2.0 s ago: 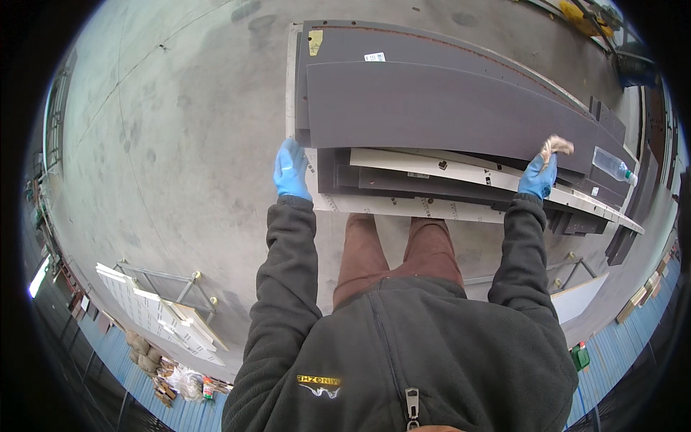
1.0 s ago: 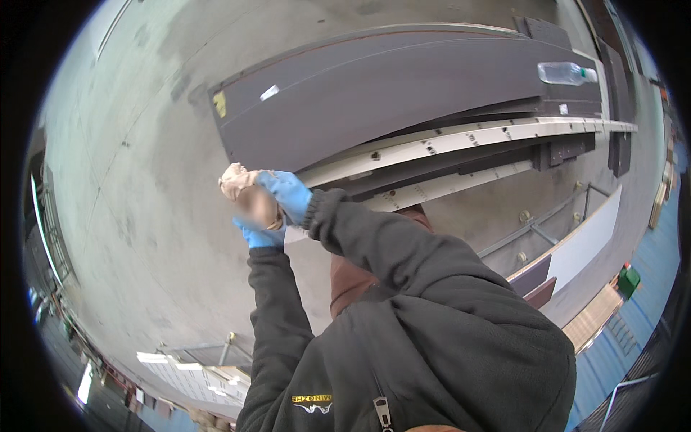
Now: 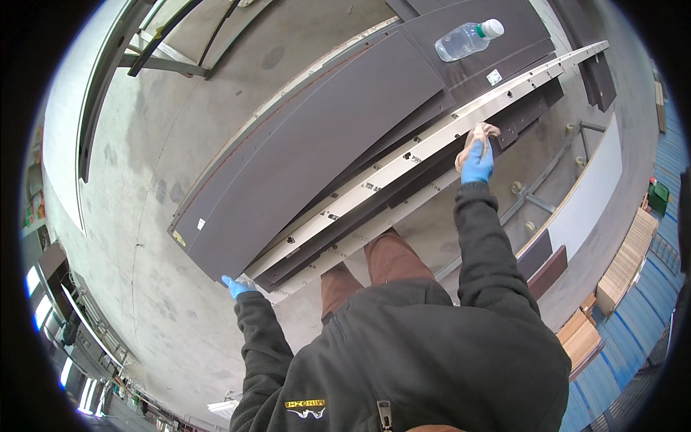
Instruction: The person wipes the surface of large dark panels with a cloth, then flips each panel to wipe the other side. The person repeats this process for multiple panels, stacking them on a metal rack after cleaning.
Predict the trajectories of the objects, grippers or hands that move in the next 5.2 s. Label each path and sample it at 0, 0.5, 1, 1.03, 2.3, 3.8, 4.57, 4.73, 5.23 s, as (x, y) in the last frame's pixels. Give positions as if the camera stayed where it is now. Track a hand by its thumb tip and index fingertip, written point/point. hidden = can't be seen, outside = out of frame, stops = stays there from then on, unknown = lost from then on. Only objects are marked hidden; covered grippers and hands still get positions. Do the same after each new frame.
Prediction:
crumpled beige cloth: (476, 140) (459, 127) stops
long dark gray panel: (313, 157) (303, 157) (291, 177) (290, 177) (415, 303) (473, 277) (468, 273) (466, 271) (469, 262)
left hand: (223, 274)/(233, 271) (214, 275)/(222, 269) (211, 296)/(215, 290) (211, 298)/(215, 291) (410, 180)/(406, 170) (545, 230)/(540, 219) (524, 221)/(511, 219) (523, 222)/(512, 223) (519, 222)/(515, 214)
right hand: (470, 137)/(468, 134) (421, 153)/(439, 139) (387, 119)/(378, 125) (388, 115)/(376, 120) (427, 354)/(424, 350) (443, 327)/(440, 323) (413, 340)/(400, 345) (412, 337)/(398, 337) (414, 333)/(399, 331)

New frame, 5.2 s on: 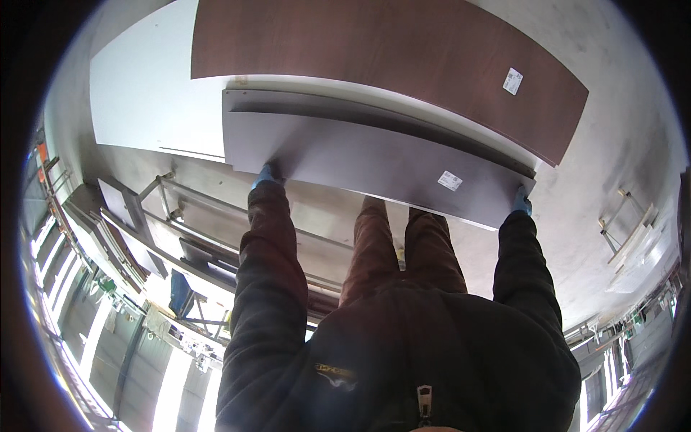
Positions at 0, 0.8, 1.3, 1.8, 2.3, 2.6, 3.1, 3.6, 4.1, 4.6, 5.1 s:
long dark gray panel: (373, 160) (379, 158) (374, 131) (374, 131) hidden hidden hidden hidden hidden hidden hidden
left hand: (269, 160)/(272, 157) (271, 163)/(274, 167) (348, 256)/(351, 256) (328, 292)/(332, 287) (413, 281)/(420, 278) (390, 268)/(397, 259) (431, 276)/(436, 269) (423, 317)/(428, 310) (418, 350)/(427, 350) (415, 349)/(422, 346) (415, 348)/(422, 346)
right hand: (518, 183)/(517, 197) (519, 181)/(530, 196) (482, 164)/(497, 158) (366, 174)/(370, 172) (275, 223)/(276, 219) (285, 248)/(284, 239) (334, 282)/(333, 276) (348, 315)/(347, 311) (394, 352)/(394, 350) (406, 351)/(401, 344) (408, 352)/(408, 348)

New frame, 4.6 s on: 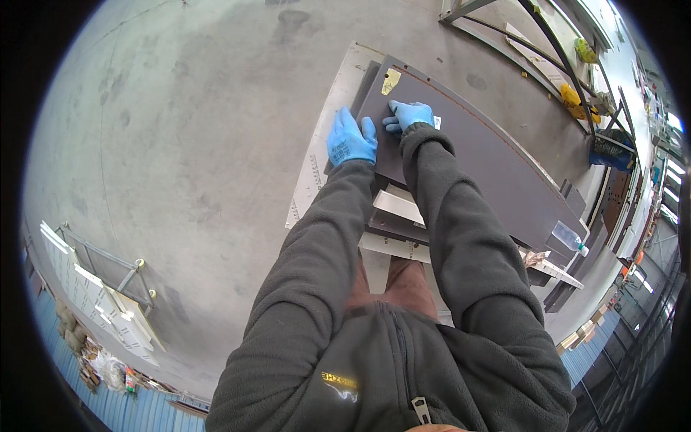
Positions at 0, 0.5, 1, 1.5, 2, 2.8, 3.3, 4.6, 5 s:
right hand: (392, 103)/(401, 107) (386, 99)/(386, 109) (385, 99)/(387, 107) (387, 97)/(384, 110) (385, 98)/(388, 93) (384, 96)/(387, 91) (385, 95)/(391, 93) (390, 92)/(395, 87) (396, 83)/(396, 78)

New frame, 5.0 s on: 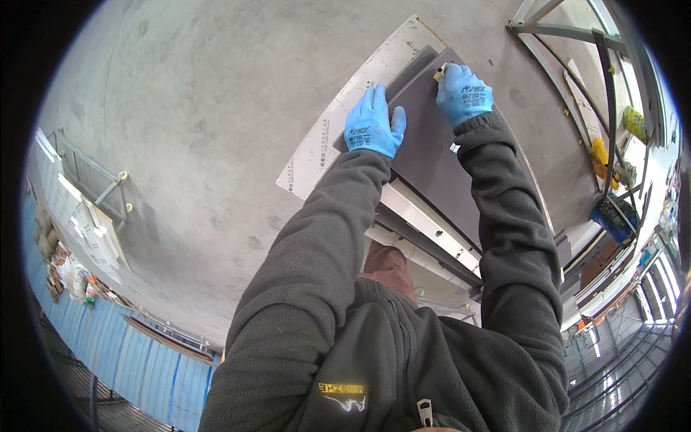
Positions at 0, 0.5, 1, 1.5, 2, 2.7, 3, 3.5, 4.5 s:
piece of yellow tape: (441, 72) (442, 73) (448, 68) (447, 65) (513, 21) hidden hidden hidden hidden
left hand: (401, 110)/(378, 85) (396, 108)/(377, 85) (396, 107)/(377, 85) (397, 108)/(377, 85) (394, 109)/(378, 85) (391, 110)/(375, 87) (391, 110)/(375, 86) (389, 109)/(374, 86) (434, 127)/(424, 93)
right hand: (445, 79)/(448, 73) (447, 70)/(450, 60) (458, 56)/(462, 50) (452, 43)/(452, 38) (518, 17)/(520, 13) (478, 86)/(477, 78) (473, 83)/(473, 78) (477, 77)/(477, 72) (496, 283)/(506, 292)

